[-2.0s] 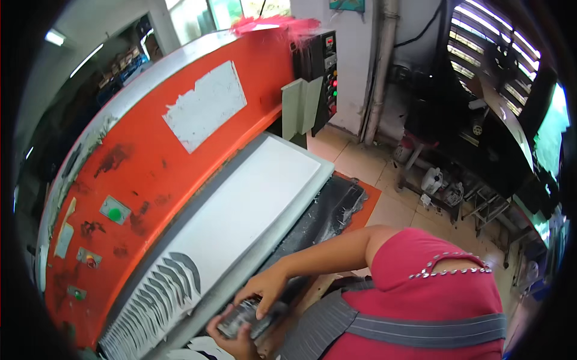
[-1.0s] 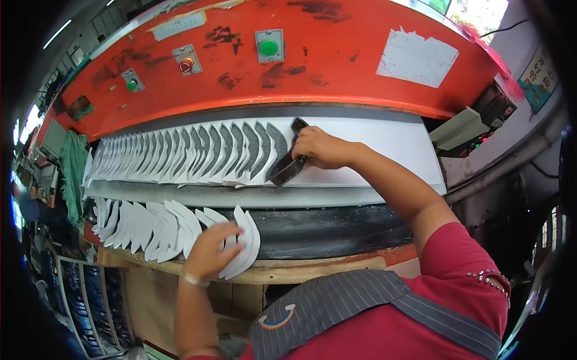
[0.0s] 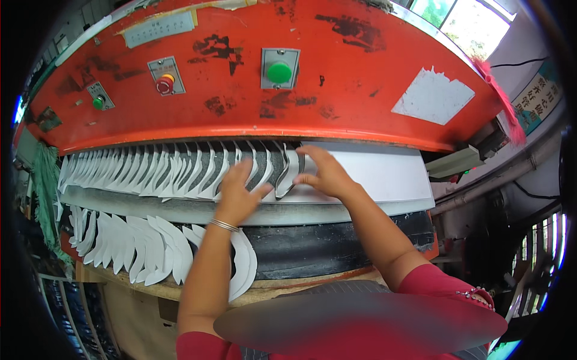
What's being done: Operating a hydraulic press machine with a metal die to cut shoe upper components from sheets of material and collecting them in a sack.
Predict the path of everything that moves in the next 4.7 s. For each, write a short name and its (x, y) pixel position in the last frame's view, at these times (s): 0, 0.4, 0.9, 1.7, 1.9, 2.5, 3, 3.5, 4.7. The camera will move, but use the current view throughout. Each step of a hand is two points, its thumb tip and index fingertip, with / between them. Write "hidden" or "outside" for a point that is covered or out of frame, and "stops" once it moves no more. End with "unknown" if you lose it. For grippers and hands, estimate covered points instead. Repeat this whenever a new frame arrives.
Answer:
curved metal cutting die: (290, 169) (290, 169) (290, 169) (292, 163) (306, 162) (301, 163) (297, 152) hidden (307, 240)
left hand: (263, 185)/(245, 160) (102, 123)/(81, 125) (299, 271)/(292, 263) (293, 223)/(282, 209) (294, 202)/(284, 183) (287, 193)/(278, 175) (91, 126)/(79, 120) (281, 247)/(277, 243) (302, 273)/(278, 235)
right hand: (296, 179)/(300, 151) (274, 81)/(292, 76) (285, 111)/(299, 112) (301, 163)/(303, 154) (317, 162)/(318, 147) (309, 155)/(315, 141) (267, 79)/(282, 72) (273, 88)/(288, 83) (322, 258)/(304, 231)

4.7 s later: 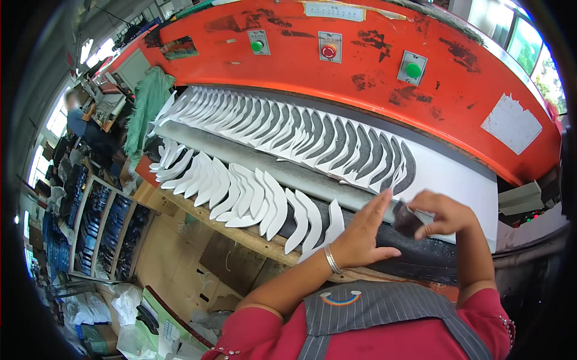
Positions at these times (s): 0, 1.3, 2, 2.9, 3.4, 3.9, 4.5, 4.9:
curved metal cutting die: (408, 220) (445, 226) (422, 175) (419, 172) hidden hidden (423, 170) (430, 174)
stack of white curved cutouts: hidden (378, 213) (362, 206) stops
left hand: (396, 250)/(391, 198) (373, 228)/(370, 212) (402, 207)/(399, 186) (403, 196)/(401, 180) (236, 72)/(225, 63) (411, 243)/(408, 234) (404, 259)/(396, 253) (415, 207)/(414, 182)
right hand: (417, 239)/(408, 210) (446, 221)/(445, 202) (419, 197)/(428, 184) (423, 187)/(427, 171) (407, 93)/(419, 88) (414, 262)/(418, 242) (430, 200)/(431, 201) (435, 177)/(435, 171)

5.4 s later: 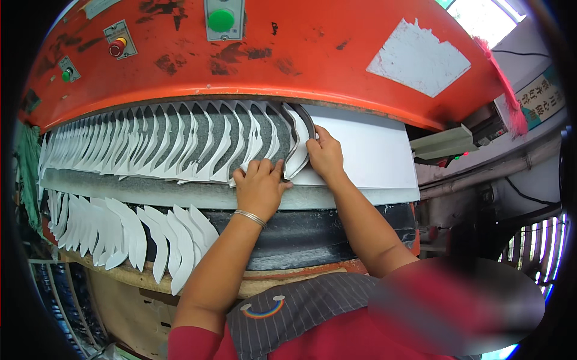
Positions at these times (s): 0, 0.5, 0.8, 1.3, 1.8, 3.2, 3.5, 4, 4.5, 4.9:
curved metal cutting die: (298, 140) (285, 106) (285, 106) hidden hidden (316, 288) (305, 286) (327, 262) (316, 156) (315, 150)
stack of white curved cutouts: hidden hidden hidden hidden hidden hidden hidden (256, 218) (244, 256) (244, 256)
left hand: (289, 183)/(279, 162) (130, 94)/(117, 88) (65, 102)/(57, 92) (70, 99)/(52, 102) (202, 219)/(205, 205) (306, 290)/(288, 246) (300, 288)/(268, 242) (245, 253)/(237, 245) (287, 236)/(285, 206) (301, 196)/(293, 180)
right hand: (312, 140)/(312, 127) (270, 89)/(288, 74) (222, 45)/(245, 35) (211, 50)/(237, 40) (297, 240)/(300, 216) (328, 296)/(304, 272) (306, 288)/(297, 256) (327, 251)/(320, 232) (325, 180)/(323, 171) (315, 183)/(325, 163)

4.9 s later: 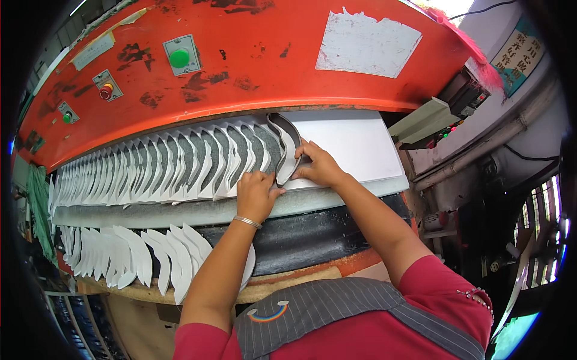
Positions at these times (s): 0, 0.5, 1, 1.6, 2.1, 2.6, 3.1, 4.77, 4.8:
curved metal cutting die: (287, 148) (279, 141) (279, 141) (279, 141) (279, 141) (290, 148) (294, 152) (285, 125) (285, 125)
left hand: (283, 192)/(273, 179) (264, 178)/(254, 159) (59, 142)/(50, 141) (278, 241)/(276, 231) (285, 256)/(276, 255) (286, 195)/(274, 176) (291, 194)/(281, 185) (275, 233)/(268, 227) (276, 233)/(269, 228)
right hand: (294, 178)/(299, 158) (294, 168)/(296, 145) (167, 82)/(185, 72) (287, 256)/(287, 235) (293, 204)/(297, 199) (301, 145)/(301, 139) (308, 149)/(305, 135) (285, 242)/(283, 227) (285, 241)/(284, 227)

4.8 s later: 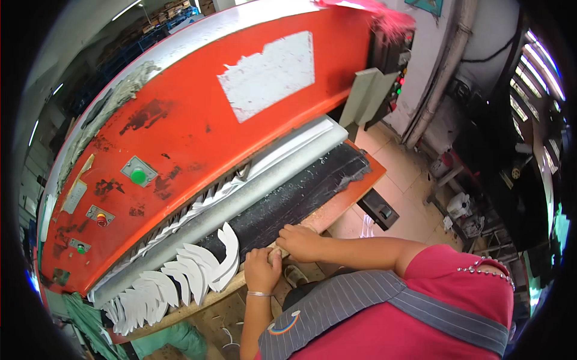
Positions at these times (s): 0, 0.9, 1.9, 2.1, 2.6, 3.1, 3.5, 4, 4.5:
curved metal cutting die: (243, 171) (269, 240) (300, 234) (287, 201) (278, 182) (272, 179) (260, 167) stops
stack of white curved cutouts: hidden hidden (264, 270) (293, 289) (264, 257) stops
left hand: (279, 255)/(272, 253) (288, 267)/(244, 247) (266, 288)/(261, 290) (297, 329)/(294, 302) (292, 219)/(278, 212) (285, 213)/(273, 204) (111, 254)/(102, 263) (141, 270)/(135, 265) (303, 259)/(287, 241)
right hand: (291, 256)/(284, 247) (292, 241)/(274, 232) (315, 227)/(295, 217) (304, 203)/(292, 195) (297, 202)/(292, 186) (292, 193)/(285, 176) (198, 218)/(193, 198) (221, 238)/(221, 228) (302, 255)/(297, 250)

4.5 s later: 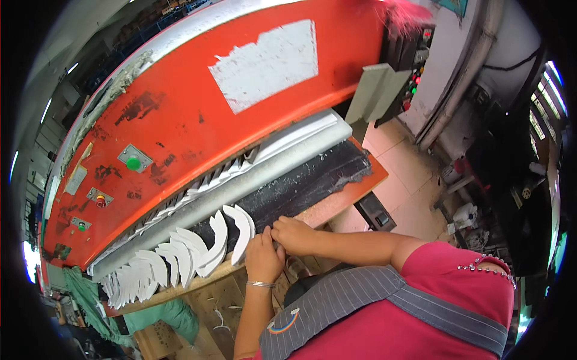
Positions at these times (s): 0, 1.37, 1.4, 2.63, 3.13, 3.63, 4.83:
curved metal cutting die: (252, 154) (277, 167) (277, 166) hidden hidden (253, 150) (279, 167)
left hand: (280, 248)/(268, 229) (289, 197)/(277, 188) (289, 196)/(277, 186) (137, 228)/(127, 220) (95, 224)/(97, 230) (112, 230)/(104, 218) (302, 250)/(291, 236)
right hand: (281, 243)/(277, 237) (293, 162)/(291, 152) (293, 161)/(291, 150) (216, 220)/(217, 208) (152, 190)/(155, 168) (148, 170)/(154, 160) (286, 161)/(276, 159)

